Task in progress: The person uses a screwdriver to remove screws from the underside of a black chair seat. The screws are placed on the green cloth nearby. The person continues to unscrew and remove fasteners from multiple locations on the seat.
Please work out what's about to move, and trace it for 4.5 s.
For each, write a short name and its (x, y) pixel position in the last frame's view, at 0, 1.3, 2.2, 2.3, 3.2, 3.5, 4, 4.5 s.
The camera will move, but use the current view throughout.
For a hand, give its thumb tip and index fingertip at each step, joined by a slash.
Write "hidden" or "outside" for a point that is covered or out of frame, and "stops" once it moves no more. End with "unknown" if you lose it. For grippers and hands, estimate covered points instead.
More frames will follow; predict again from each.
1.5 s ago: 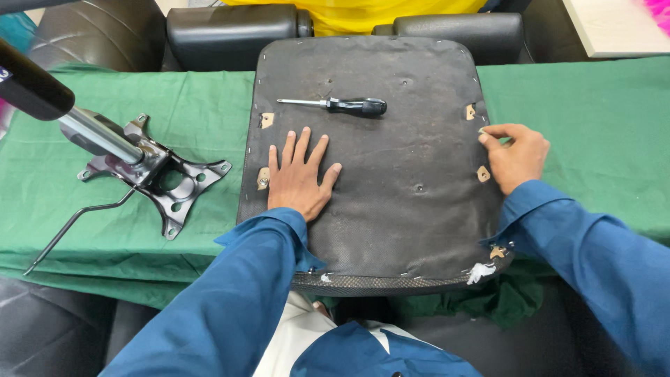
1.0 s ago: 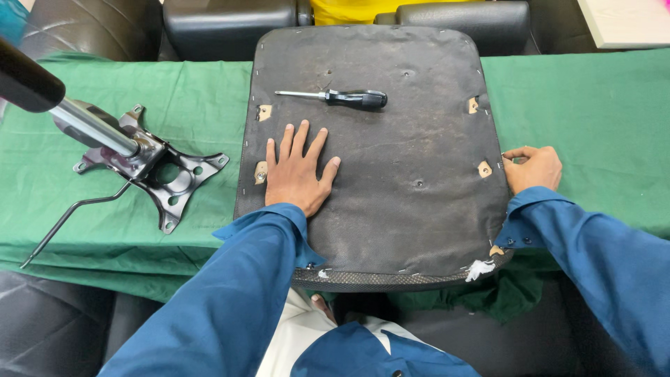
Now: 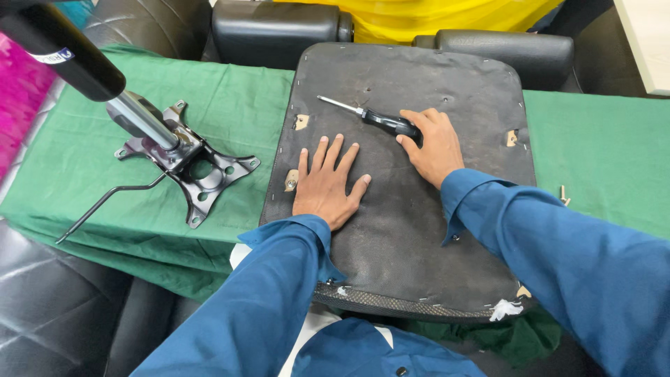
black-handled screwdriver: (372, 117) (386, 134) (304, 146) (302, 149) (288, 147) (286, 148) (278, 152) (283, 148)
left hand: (367, 180)/(353, 143) (321, 181)/(270, 150) (315, 191)/(264, 159) (315, 190)/(264, 159) (308, 192)/(274, 162) stops
right hand: (401, 139)/(404, 114) (400, 106)/(417, 81) (297, 135)/(312, 92) (296, 138)/(309, 95) (278, 134)/(285, 101) (276, 139)/(279, 106) (265, 137)/(256, 90) (282, 131)/(277, 100)

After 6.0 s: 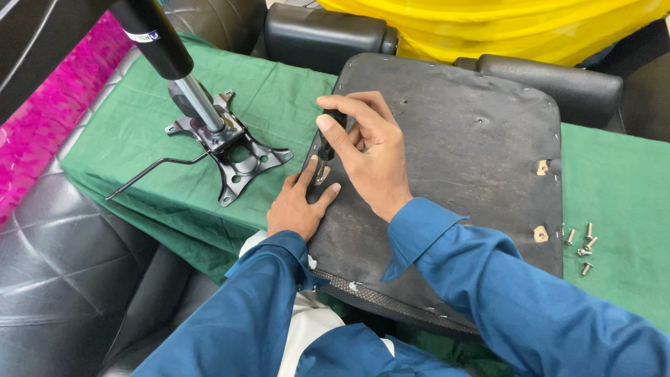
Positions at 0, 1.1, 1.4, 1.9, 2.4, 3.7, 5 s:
left hand: (338, 189)/(313, 157) (338, 190)/(317, 171) stops
right hand: (322, 122)/(321, 100) (339, 110)/(330, 99) (335, 109)/(326, 97) (343, 108)/(332, 97) (339, 107)/(323, 99) (346, 99)/(340, 85) (337, 96)/(331, 86)

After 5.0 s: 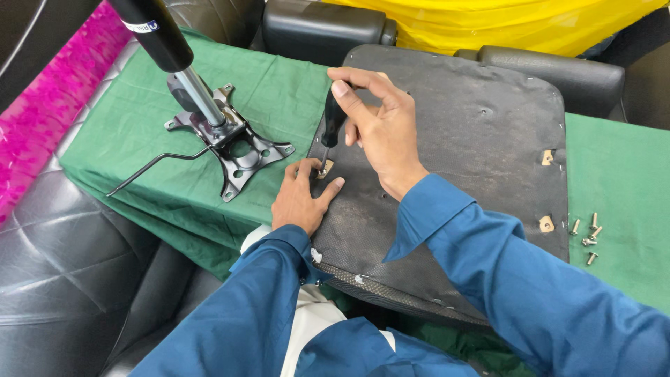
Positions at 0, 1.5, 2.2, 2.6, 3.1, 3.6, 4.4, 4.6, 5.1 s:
right hand: (336, 87)/(331, 77) (338, 87)/(337, 82) (334, 88)/(333, 83) (353, 84)/(337, 80) (345, 88)/(343, 75) (327, 93)/(328, 81) (339, 86)/(334, 75) (356, 82)/(345, 74) (353, 90)/(339, 73)

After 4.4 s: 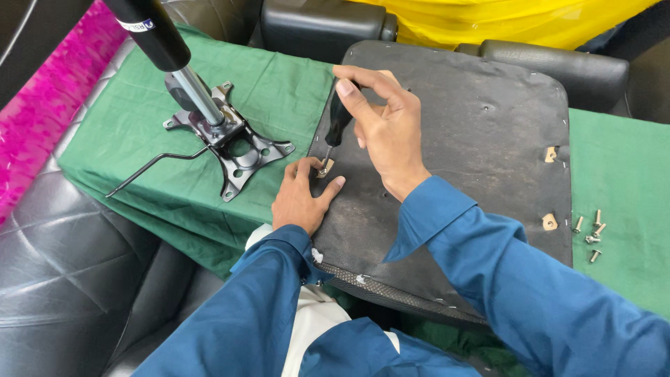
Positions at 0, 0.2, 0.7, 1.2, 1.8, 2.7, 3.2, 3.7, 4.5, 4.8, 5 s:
right hand: (341, 85)/(335, 74) (358, 80)/(347, 72) (355, 89)/(341, 72) (352, 88)/(351, 63) (346, 85)/(343, 71) (378, 77)/(359, 72) (367, 78)/(360, 63) (361, 78)/(350, 71) (351, 100)/(367, 64) (342, 104)/(355, 67) (338, 106)/(351, 70)

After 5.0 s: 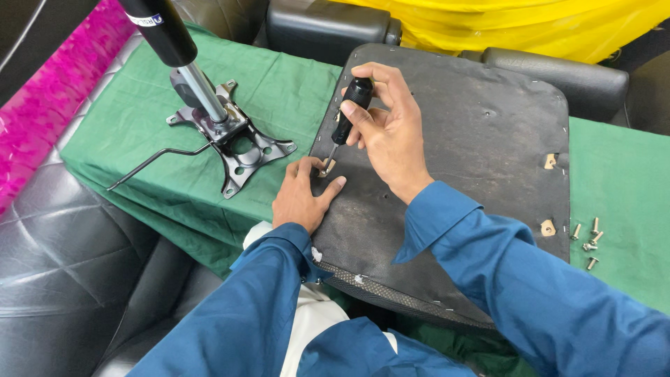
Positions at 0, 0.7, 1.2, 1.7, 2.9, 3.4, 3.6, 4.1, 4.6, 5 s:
right hand: (343, 106)/(357, 71) (330, 114)/(337, 88) (333, 99)/(334, 83) (339, 95)/(335, 82) (341, 95)/(336, 78) (343, 96)/(343, 83) (361, 94)/(352, 74) (356, 96)/(341, 77) (357, 94)/(352, 70) (348, 91)/(343, 74)

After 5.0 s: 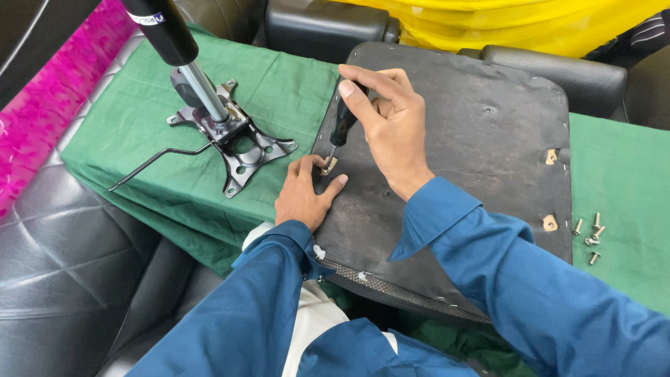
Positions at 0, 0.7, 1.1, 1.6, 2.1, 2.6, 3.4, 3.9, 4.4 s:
black-handled screwdriver: (342, 124) (347, 121) (347, 123) (350, 123) (356, 120) (437, 118) (412, 144) stops
right hand: (347, 88)/(342, 71) (363, 90)/(358, 70) (357, 94)/(352, 70) (355, 93)/(357, 70) (360, 101)/(368, 73) (479, 110)/(490, 103) (358, 168)/(359, 152) (334, 171)/(345, 165) (325, 171)/(335, 162)

